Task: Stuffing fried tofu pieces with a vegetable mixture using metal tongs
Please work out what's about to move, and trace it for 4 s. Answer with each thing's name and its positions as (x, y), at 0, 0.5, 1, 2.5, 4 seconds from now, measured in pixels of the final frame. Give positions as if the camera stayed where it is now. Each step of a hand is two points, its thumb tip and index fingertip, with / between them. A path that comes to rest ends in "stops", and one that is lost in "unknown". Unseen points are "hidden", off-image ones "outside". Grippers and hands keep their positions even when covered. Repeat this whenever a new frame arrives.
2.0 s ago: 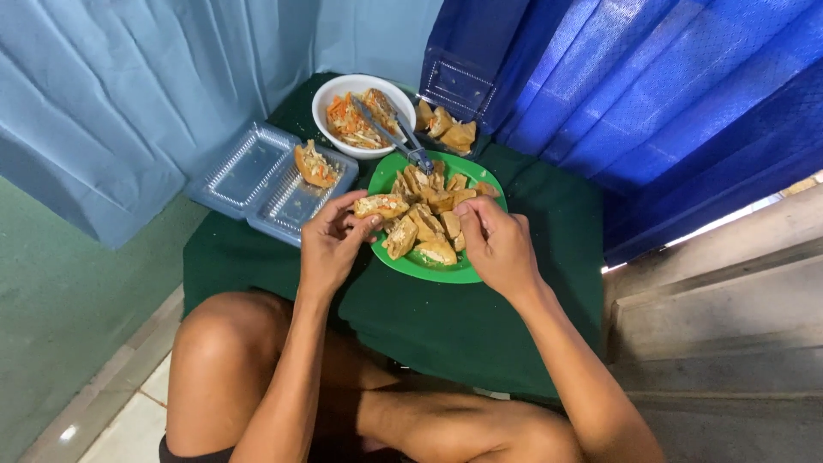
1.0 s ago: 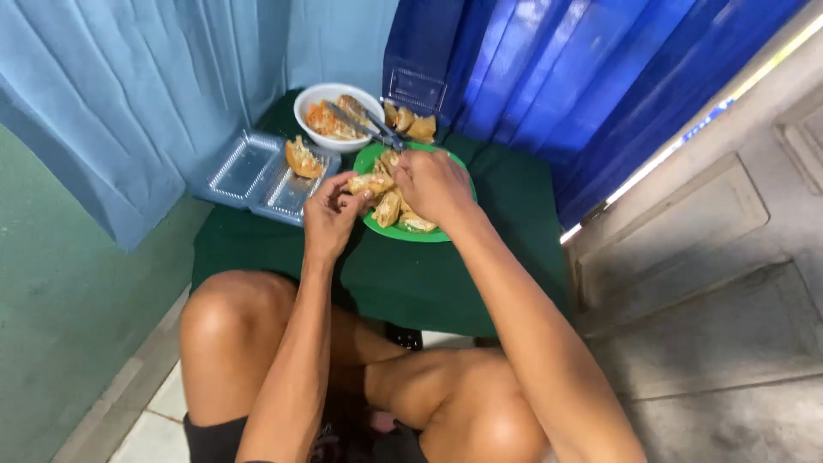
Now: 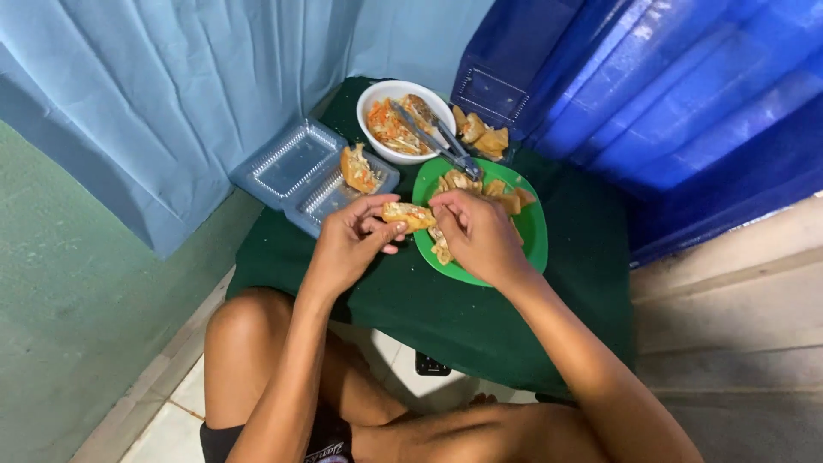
stuffed fried tofu piece: (409, 216) (395, 211) (340, 191) (363, 188) (363, 188)
clear plastic clamshell container: (315, 179) (315, 179) (329, 192) stops
left hand: (404, 228)/(397, 200) (391, 221)/(382, 200) (332, 199)/(328, 173) (414, 259)/(421, 253) (443, 230)/(443, 231)
right hand: (440, 214)/(429, 208) (446, 209)/(432, 200) (365, 227)/(357, 227) (534, 194)/(525, 179) (504, 219)/(497, 210)

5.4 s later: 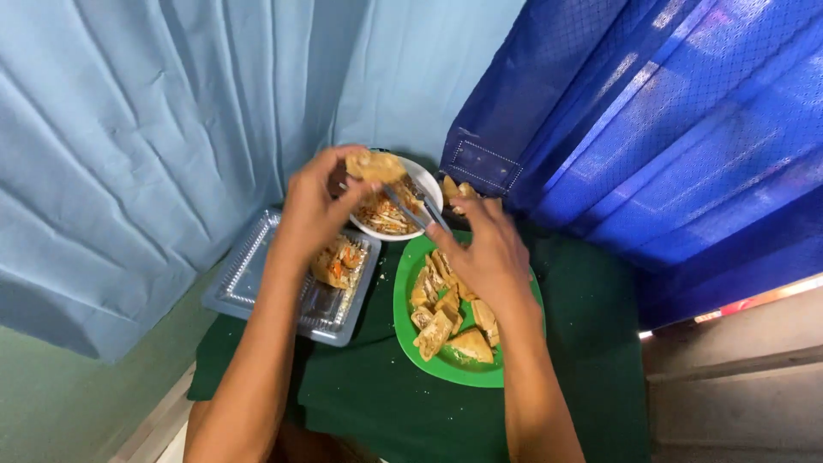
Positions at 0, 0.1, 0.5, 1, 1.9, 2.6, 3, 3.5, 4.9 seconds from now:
triangular fried tofu piece: (375, 167) (366, 163) (363, 163) (365, 156) (363, 167) (366, 170) (375, 184) (382, 185) (365, 159)
metal tongs: (419, 210) (421, 212) (432, 167) (432, 185) (460, 194) (464, 192) (475, 221) (457, 221) (458, 192)
left hand: (375, 187)/(364, 154) (365, 180)/(355, 152) (365, 174)/(353, 153) (357, 185)/(344, 164) (363, 179)/(353, 156) (365, 185)/(351, 154) (362, 200)/(366, 168) (373, 205)/(381, 167) (352, 143)/(360, 154)
right hand: (433, 230)/(453, 204) (434, 251)/(442, 212) (437, 147)/(447, 149) (461, 170)/(466, 174) (475, 170)/(483, 182) (479, 188)/(493, 177) (478, 227)/(497, 217) (471, 226)/(484, 217) (463, 183)/(479, 220)

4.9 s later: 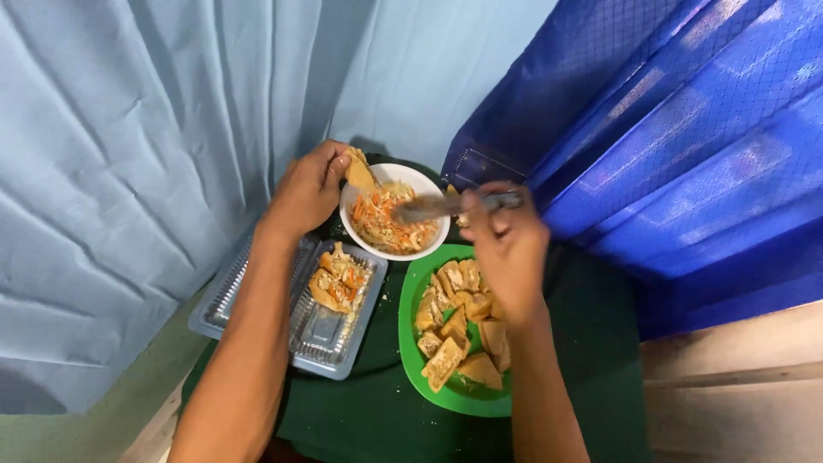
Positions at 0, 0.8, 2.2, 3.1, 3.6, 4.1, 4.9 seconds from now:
triangular fried tofu piece: (359, 171) (361, 167) (357, 179) (373, 182) (376, 178) (379, 178) (363, 176)
metal tongs: (459, 206) (433, 206) (471, 172) (485, 162) (476, 168) (463, 174) (488, 169)
left hand: (344, 154)/(353, 165) (342, 159)/(345, 166) (337, 181)/(342, 168) (345, 186)/(356, 169) (352, 187)/(360, 166) (356, 191)/(366, 162) (358, 197)/(360, 162)
right hand: (467, 203)/(484, 242) (457, 193)/(458, 197) (482, 163)/(495, 155) (509, 152)/(511, 145) (499, 160)/(504, 150) (473, 174)/(484, 159) (508, 163)/(517, 148)

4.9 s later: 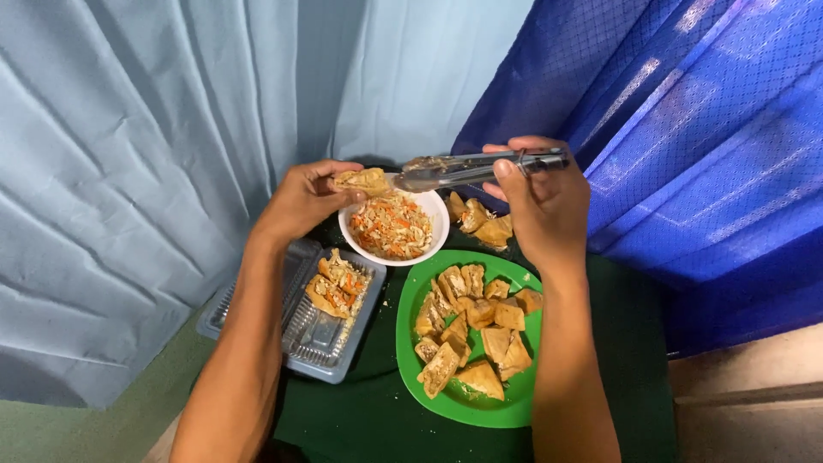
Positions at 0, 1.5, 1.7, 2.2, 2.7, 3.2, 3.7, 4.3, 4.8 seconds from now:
metal tongs: (481, 168) (445, 184) (437, 190) (475, 173) (453, 182) (446, 186) (463, 190) (480, 173) (477, 181)
left hand: (359, 202)/(360, 168) (352, 200)/(350, 174) (352, 201)/(348, 173) (360, 207)/(363, 174) (363, 211)/(365, 176) (373, 215)/(379, 177) (353, 204)/(355, 170) (360, 216)/(369, 176) (348, 206)/(356, 171)
right hand: (500, 162)/(510, 146) (453, 182)/(460, 165) (440, 192)/(448, 172) (493, 172)/(500, 156) (469, 185)/(477, 164) (454, 186)/(464, 167) (466, 188)/(484, 169) (498, 169)/(507, 157) (487, 173)/(499, 161)

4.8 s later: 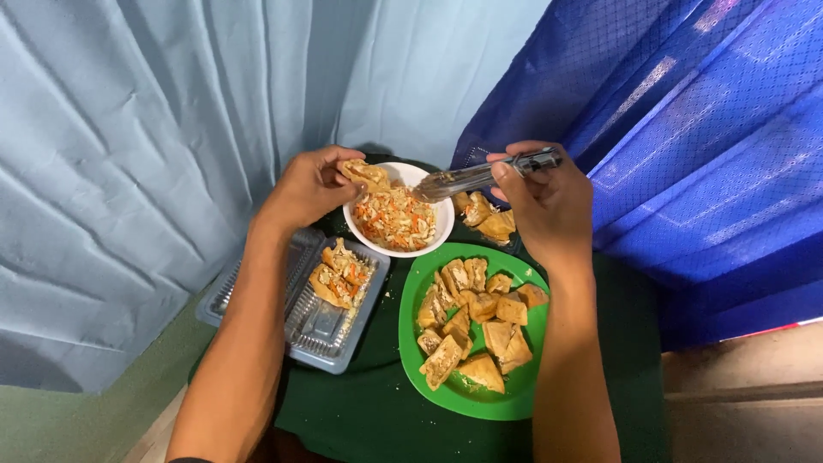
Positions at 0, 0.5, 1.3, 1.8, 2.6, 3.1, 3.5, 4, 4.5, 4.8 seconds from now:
triangular fried tofu piece: (365, 175) (368, 174) (382, 183) (382, 181) (369, 167) (376, 172) (388, 184) (386, 186) (378, 175) (382, 182)
metal tongs: (487, 174) (471, 184) (483, 162) (473, 168) (490, 171) (482, 172) (497, 161) (480, 169) (474, 179) (499, 161)
left hand: (353, 195)/(361, 160) (360, 195)/(362, 162) (368, 204)/(376, 165) (374, 203)/(380, 162) (347, 163)/(357, 147) (356, 167)/(366, 154) (371, 184)/(380, 164) (371, 184)/(381, 167) (358, 172)/(367, 158) (363, 179)/(372, 165)
right hand: (498, 166)/(510, 154) (478, 174)/(487, 166) (517, 149)/(522, 142) (491, 158)/(499, 150) (502, 157)/(516, 154) (495, 159)/(506, 156) (539, 147)/(539, 140) (511, 155)/(517, 148) (481, 172)/(492, 164) (528, 150)/(532, 141)

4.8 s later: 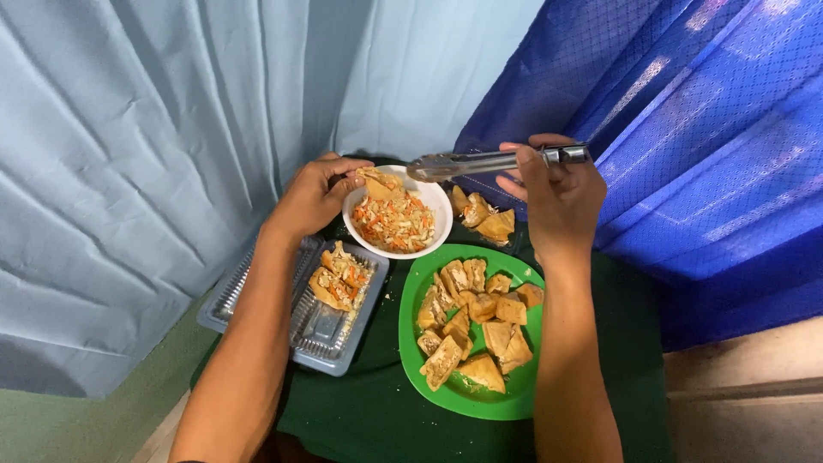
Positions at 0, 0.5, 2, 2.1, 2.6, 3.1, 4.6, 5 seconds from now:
triangular fried tofu piece: (381, 184) (381, 181) (369, 174) (374, 181) (384, 183) (382, 187) (370, 170) (370, 168)
metal tongs: (496, 161) (481, 162) (464, 179) (486, 169) (488, 160) (456, 174) (453, 198) (428, 208)
left hand: (362, 182)/(370, 168) (363, 179)/(372, 165) (347, 169)/(352, 156) (354, 178)/(362, 166) (365, 181)/(375, 166) (385, 208)/(389, 168) (352, 179)/(359, 159) (352, 177)/(362, 158)
right hand: (524, 149)/(529, 141) (509, 149)/(516, 141) (479, 166)/(488, 157) (509, 155)/(515, 146) (518, 150)/(525, 141) (474, 163)/(482, 154) (481, 181)/(486, 181) (454, 193)/(459, 198)

